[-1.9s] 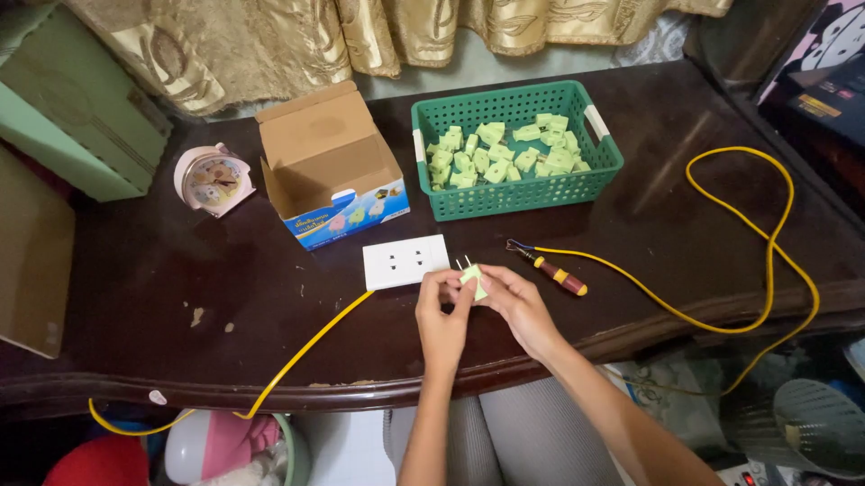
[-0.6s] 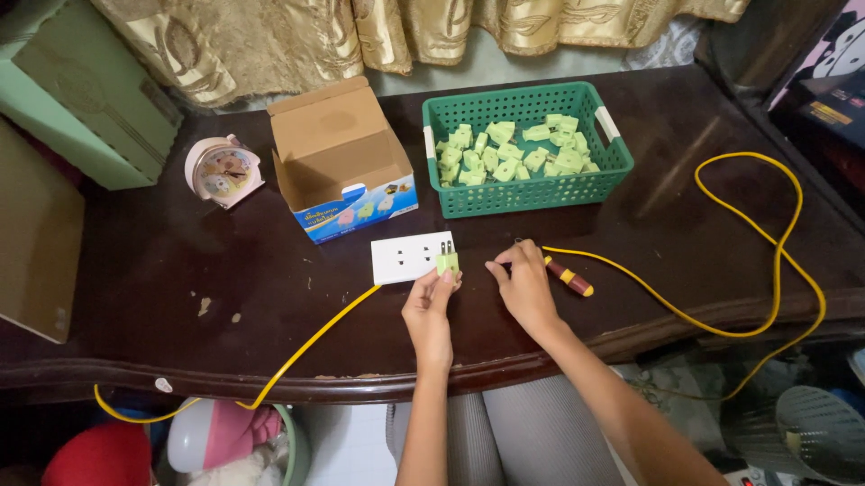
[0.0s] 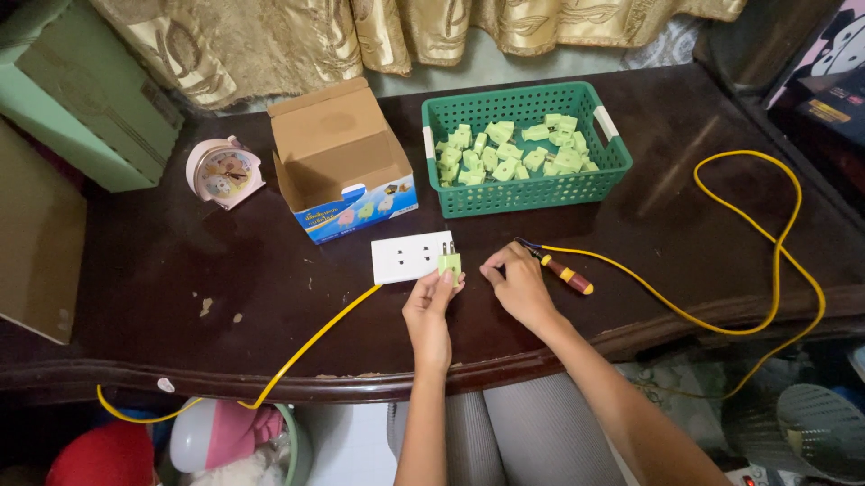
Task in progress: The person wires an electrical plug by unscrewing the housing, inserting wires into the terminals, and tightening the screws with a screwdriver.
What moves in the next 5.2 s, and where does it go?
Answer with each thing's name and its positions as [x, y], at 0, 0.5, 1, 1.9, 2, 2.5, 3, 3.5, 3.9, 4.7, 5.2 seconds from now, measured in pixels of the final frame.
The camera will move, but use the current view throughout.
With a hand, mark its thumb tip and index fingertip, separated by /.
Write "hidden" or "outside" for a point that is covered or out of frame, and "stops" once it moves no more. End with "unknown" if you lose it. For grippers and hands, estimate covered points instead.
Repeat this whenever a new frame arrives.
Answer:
light green two-pin plug: [450, 265] [455, 271] [458, 272] [428, 267] [431, 267] [443, 267] [445, 268] [462, 275] [460, 276] [463, 276] [467, 279]
red and yellow screwdriver: [561, 271] [561, 271] [561, 271] [550, 260] [551, 259] [481, 290] [476, 287] [500, 294] [490, 287] [498, 286] [503, 298]
left hand: [449, 274]/[450, 266] [444, 272]/[457, 271] [455, 274]/[463, 272] [420, 271]/[437, 266] [422, 270]/[436, 265] [438, 276]/[440, 263] [441, 278]/[443, 266] [465, 285]/[457, 268] stops
right hand: [484, 267]/[486, 268] [460, 275]/[458, 276] [467, 274]/[468, 283] [548, 269]/[566, 245] [550, 271]/[559, 257] [476, 300]/[482, 288] [474, 292]/[477, 287] [485, 305]/[496, 291] [486, 291]/[486, 283] [490, 291]/[493, 277] [490, 305]/[503, 294]

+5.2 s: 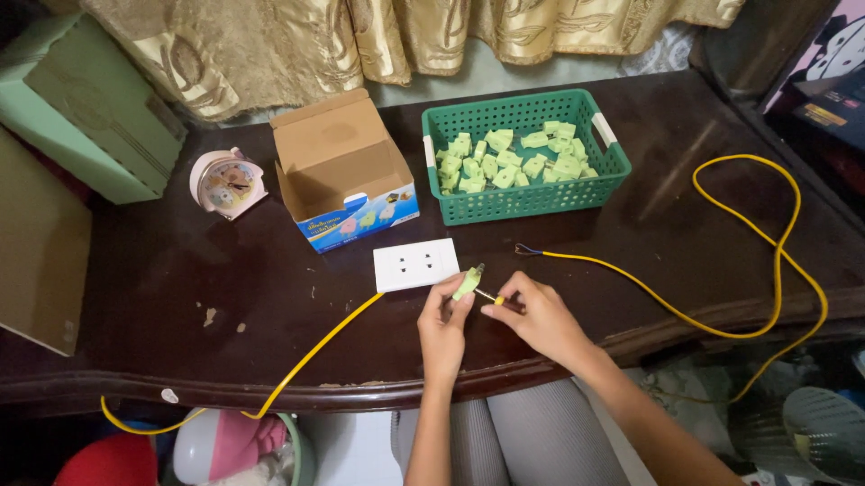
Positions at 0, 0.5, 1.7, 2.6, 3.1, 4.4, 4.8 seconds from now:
red and yellow screwdriver: [504, 302] [503, 307] [495, 308] [484, 301] [498, 321] [560, 280] [561, 279]
left hand: [470, 291]/[465, 277] [472, 294]/[469, 280] [462, 292]/[461, 274] [458, 291]/[459, 273] [459, 292]/[460, 276] [387, 190]/[389, 182] [385, 188]/[397, 175]
right hand: [491, 310]/[504, 298] [489, 322]/[502, 303] [478, 312]/[489, 307] [478, 304]/[493, 312] [484, 291]/[481, 321] [554, 277]/[552, 292] [553, 276]/[551, 291]

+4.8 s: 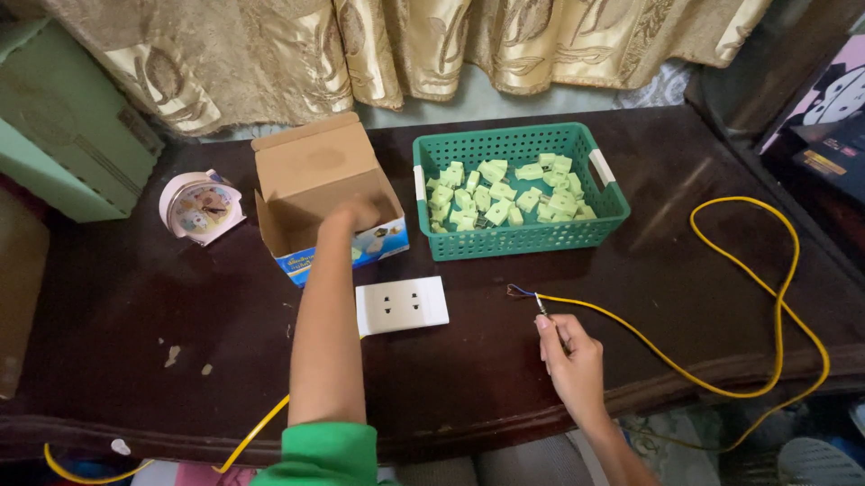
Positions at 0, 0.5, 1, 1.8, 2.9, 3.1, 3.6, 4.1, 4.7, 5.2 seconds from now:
red and yellow screwdriver: [550, 325] [547, 325] [547, 326] [542, 318] [501, 324] [496, 322] [476, 341] [483, 340] [502, 363] [498, 364]
light green two-pin plug: hidden hidden hidden [488, 328] [477, 357] [476, 357] [477, 361] [470, 357] stops
left hand: [367, 214]/[381, 199] [423, 152]/[425, 149] [442, 196]/[445, 199] [504, 350]/[486, 307] [485, 375]/[467, 350] [484, 376]/[466, 353] [483, 375]/[469, 354] [482, 374]/[464, 356] [467, 365]/[458, 340] [467, 368]/[468, 351]
right hand: [542, 321]/[539, 338] [538, 323]/[537, 337] [538, 322]/[538, 336] [542, 323]/[536, 323] [500, 312]/[511, 297] [496, 313]/[507, 296] [484, 335]/[460, 314] [489, 330]/[483, 323] [500, 375]/[502, 362] [496, 363]/[504, 385]

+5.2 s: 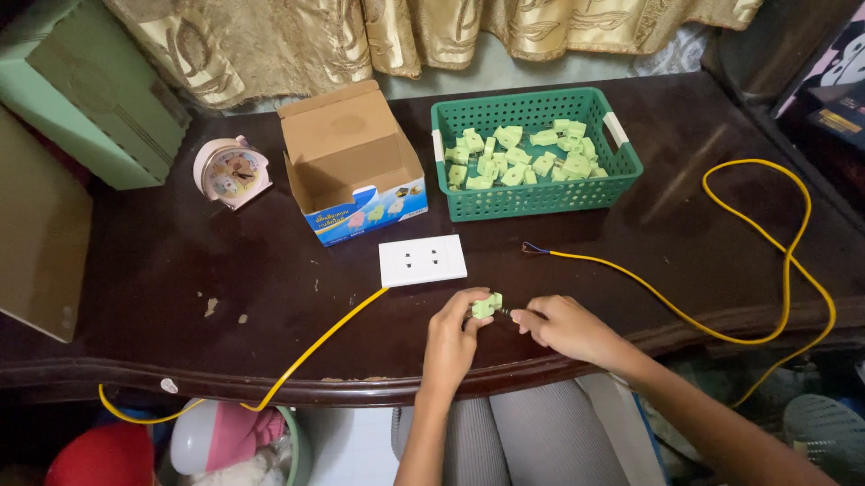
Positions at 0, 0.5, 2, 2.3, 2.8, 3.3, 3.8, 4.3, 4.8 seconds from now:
red and yellow screwdriver: [518, 315] [513, 311] [487, 312] [487, 304] [522, 264] [506, 272] [515, 269] [515, 266] [508, 275]
light green two-pin plug: [487, 306] [488, 309] [457, 287] [463, 290] [499, 297] stops
left hand: [489, 316]/[489, 300] [491, 320]/[492, 300] [457, 297]/[455, 275] [463, 300]/[458, 277] [512, 311]/[499, 284] [512, 320]/[498, 286] stops
right hand: [516, 313]/[522, 334] [525, 316]/[522, 314] [484, 317]/[495, 319] [493, 305]/[498, 305] [516, 249]/[531, 237] [503, 264]/[497, 252] [509, 264]/[510, 252] [512, 261]/[506, 247] [505, 275]/[500, 245]

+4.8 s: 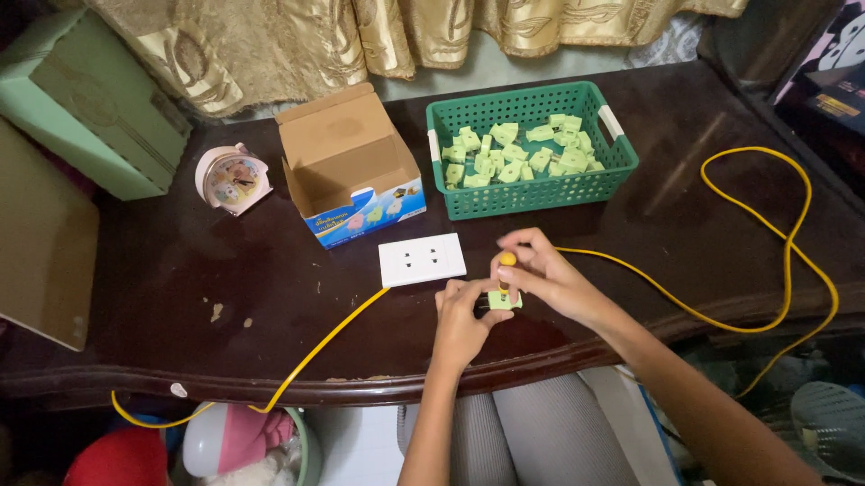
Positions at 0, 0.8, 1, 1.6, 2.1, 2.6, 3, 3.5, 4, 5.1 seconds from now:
red and yellow screwdriver: [506, 274] [507, 267] [511, 271] [514, 270] [513, 268] [510, 265] [509, 267] [512, 264] [510, 266] [524, 254]
left hand: [512, 318]/[498, 290] [512, 316]/[499, 287] [510, 313]/[495, 291] [510, 314]/[495, 291] [511, 315]/[493, 290] [509, 315]/[492, 288] [509, 314]/[491, 286] [509, 314]/[490, 285] [509, 314]/[490, 286] [512, 321]/[484, 272]
right hand: [502, 274]/[497, 244] [517, 243]/[493, 238] [518, 247]/[502, 241] [507, 258]/[516, 250] [510, 249]/[516, 246] [508, 245]/[506, 245] [512, 247]/[508, 238] [509, 247]/[506, 242] [510, 245]/[504, 239] [538, 223]/[525, 224]

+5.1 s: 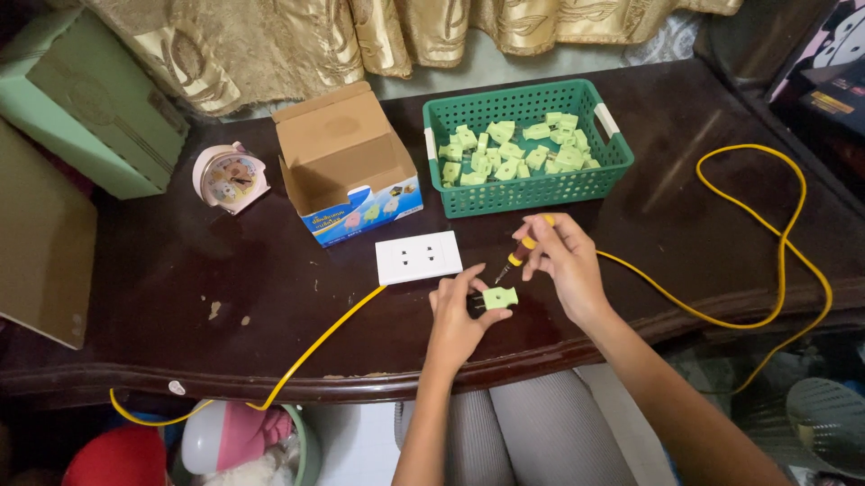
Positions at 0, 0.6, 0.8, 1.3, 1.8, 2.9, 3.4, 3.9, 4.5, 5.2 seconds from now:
red and yellow screwdriver: [523, 251] [526, 256] [526, 254] [539, 247] [540, 260] [540, 265] [533, 262] [516, 276] stops
small metal screw: [495, 283] [487, 278] [485, 271] [481, 273] [477, 274] [477, 274] [477, 274] [477, 274] [477, 274] hidden
metal plug prong with terminal: hidden hidden hidden hidden hidden hidden [467, 292] [467, 262] stops
left hand: [511, 318]/[483, 270] [515, 328]/[471, 264] [512, 313]/[485, 275] [511, 304]/[484, 274] [496, 313]/[480, 290] [493, 303]/[473, 282] [469, 294]/[464, 300] [459, 273]/[458, 265] [469, 273]/[468, 260] [474, 278]/[471, 268]
right hand: [537, 220]/[524, 222] [547, 230]/[535, 235] [549, 233]/[536, 234] [561, 243]/[559, 250] [531, 265]/[547, 246] [535, 257]/[548, 246] [530, 252]/[517, 252] [500, 273]/[501, 269] [493, 278]/[496, 268] [496, 284]/[505, 273]

